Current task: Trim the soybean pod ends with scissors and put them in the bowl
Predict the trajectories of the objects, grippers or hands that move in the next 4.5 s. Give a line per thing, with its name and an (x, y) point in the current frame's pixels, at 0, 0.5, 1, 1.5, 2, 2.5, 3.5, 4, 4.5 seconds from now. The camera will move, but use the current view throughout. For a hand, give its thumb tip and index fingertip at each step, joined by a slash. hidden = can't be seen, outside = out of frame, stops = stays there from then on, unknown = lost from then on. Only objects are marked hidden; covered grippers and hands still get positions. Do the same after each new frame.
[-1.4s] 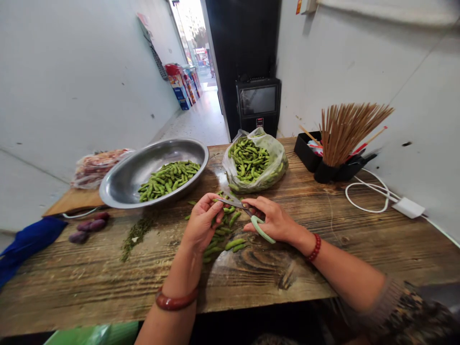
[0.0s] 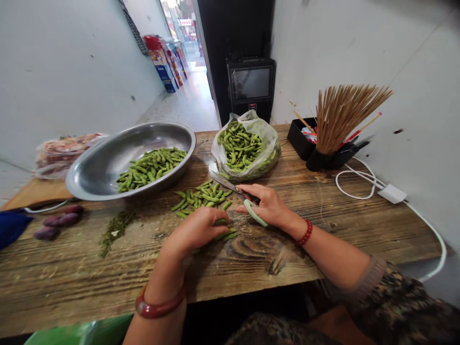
green soybean pod: hidden (224, 219) (204, 194) (207, 200) (204, 194) (202, 193) (206, 187) hidden hidden
left hand: (228, 230)/(232, 230) (234, 225)/(232, 228) (214, 196)/(217, 194) (221, 201)/(225, 200) (212, 195)/(211, 192) (210, 194)/(206, 192) (202, 189)/(203, 187) (148, 142)/(140, 136) (208, 211)/(211, 209)
right hand: (238, 211)/(237, 189) (238, 209)/(237, 188) (236, 216)/(232, 192) (235, 222)/(232, 195) (236, 213)/(235, 191) (236, 219)/(231, 192) (238, 206)/(237, 188) stops

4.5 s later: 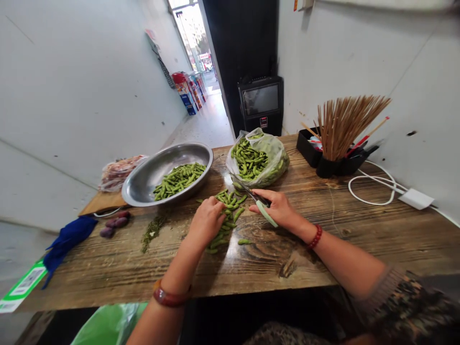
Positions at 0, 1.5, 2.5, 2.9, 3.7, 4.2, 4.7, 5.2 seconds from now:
scissors with pale green handles: (254, 197) (249, 206) (250, 206) (255, 198) (251, 204) (253, 200) (253, 202) (251, 204)
left hand: (225, 215)/(227, 213) (237, 203)/(238, 202) (236, 205)/(237, 203) (226, 199)/(222, 198) (234, 201)/(230, 204) (214, 193)/(215, 198) (227, 207)/(229, 206) (231, 202)/(234, 200)
right hand: (250, 208)/(250, 192) (248, 222)/(244, 199) (250, 220)/(246, 202) (249, 212)/(249, 193) (248, 221)/(245, 201) (249, 213)/(248, 197) (248, 215)/(247, 198) (249, 219)/(246, 199)

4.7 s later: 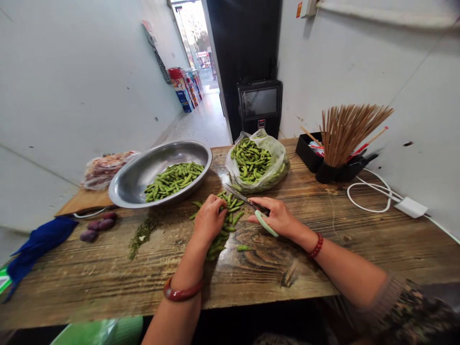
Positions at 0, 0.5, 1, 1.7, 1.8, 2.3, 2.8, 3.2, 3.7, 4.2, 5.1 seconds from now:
scissors with pale green handles: (254, 206) (251, 208) (250, 212) (250, 213) (250, 211) (249, 211) (249, 211) (249, 214) (254, 207) stops
left hand: (225, 211)/(228, 209) (232, 206)/(234, 204) (236, 210)/(235, 208) (237, 212)/(237, 211) (237, 211)/(235, 209) (223, 198)/(219, 203) (229, 202)/(223, 206) (226, 200)/(223, 200) (204, 197)/(201, 195) (228, 214)/(227, 214) (230, 203)/(232, 202)
right hand: (249, 220)/(247, 202) (249, 224)/(246, 202) (249, 228)/(244, 205) (249, 228)/(243, 209) (248, 225)/(245, 207) (248, 229)/(244, 204) (247, 229)/(244, 207) (247, 229)/(243, 209) (250, 220)/(248, 202) stops

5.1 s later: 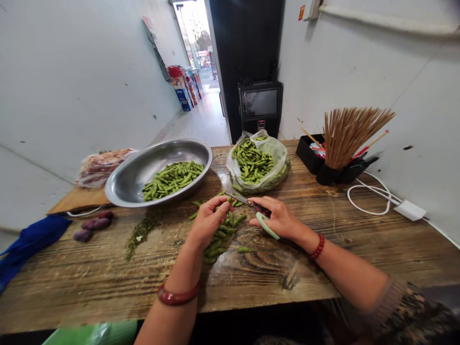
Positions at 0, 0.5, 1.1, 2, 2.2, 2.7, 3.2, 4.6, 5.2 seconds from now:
green soybean pod: (223, 204) (225, 208) (226, 205) (226, 201) (227, 201) (204, 206) hidden hidden hidden
green soybean pod: hidden hidden hidden hidden hidden hidden (217, 223) (218, 208) (219, 208)
left hand: (232, 203)/(234, 202) (236, 207)/(239, 211) (235, 206)/(236, 205) (229, 205)/(225, 201) (230, 205)/(226, 201) (207, 196)/(210, 197) (221, 228)/(223, 228) (233, 211)/(227, 208) (234, 209)/(233, 206)

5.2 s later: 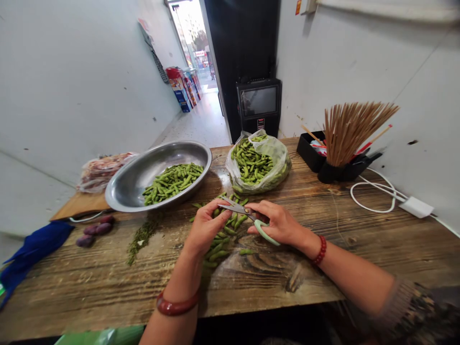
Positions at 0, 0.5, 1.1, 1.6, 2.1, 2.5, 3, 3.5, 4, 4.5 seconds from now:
green soybean pod: (218, 211) (219, 212) (213, 206) (219, 206) (221, 208) (204, 205) hidden hidden hidden hidden
left hand: (233, 211)/(233, 208) (234, 212)/(234, 211) (223, 204)/(219, 203) (229, 208)/(224, 208) (232, 208)/(226, 210) (204, 199)/(204, 200) (228, 217)/(228, 219) (229, 212)/(228, 211) (229, 209)/(227, 205) (235, 213)/(230, 209)

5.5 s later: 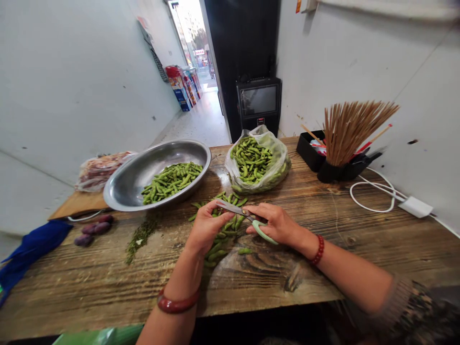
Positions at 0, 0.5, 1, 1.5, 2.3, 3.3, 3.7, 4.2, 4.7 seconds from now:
scissors with pale green handles: (249, 216) (251, 211) (250, 212) (250, 212) (253, 205) (254, 203) (255, 203) (253, 208) (252, 211)
green soybean pod: (218, 211) (214, 206) (223, 207) (223, 201) hidden hidden hidden hidden hidden
green soybean pod: hidden hidden hidden hidden hidden (215, 213) (221, 201) (224, 200) (226, 207)
left hand: (235, 214)/(231, 211) (224, 204)/(220, 205) (233, 208)/(230, 211) (231, 207)/(228, 211) unknown
right hand: (249, 233)/(243, 211) (249, 230)/(245, 206) (249, 230)/(245, 206) (249, 228)/(245, 207) (252, 221)/(250, 203) (252, 217)/(250, 200) (251, 217)/(250, 199) (250, 223)/(248, 203) (249, 229)/(246, 205)

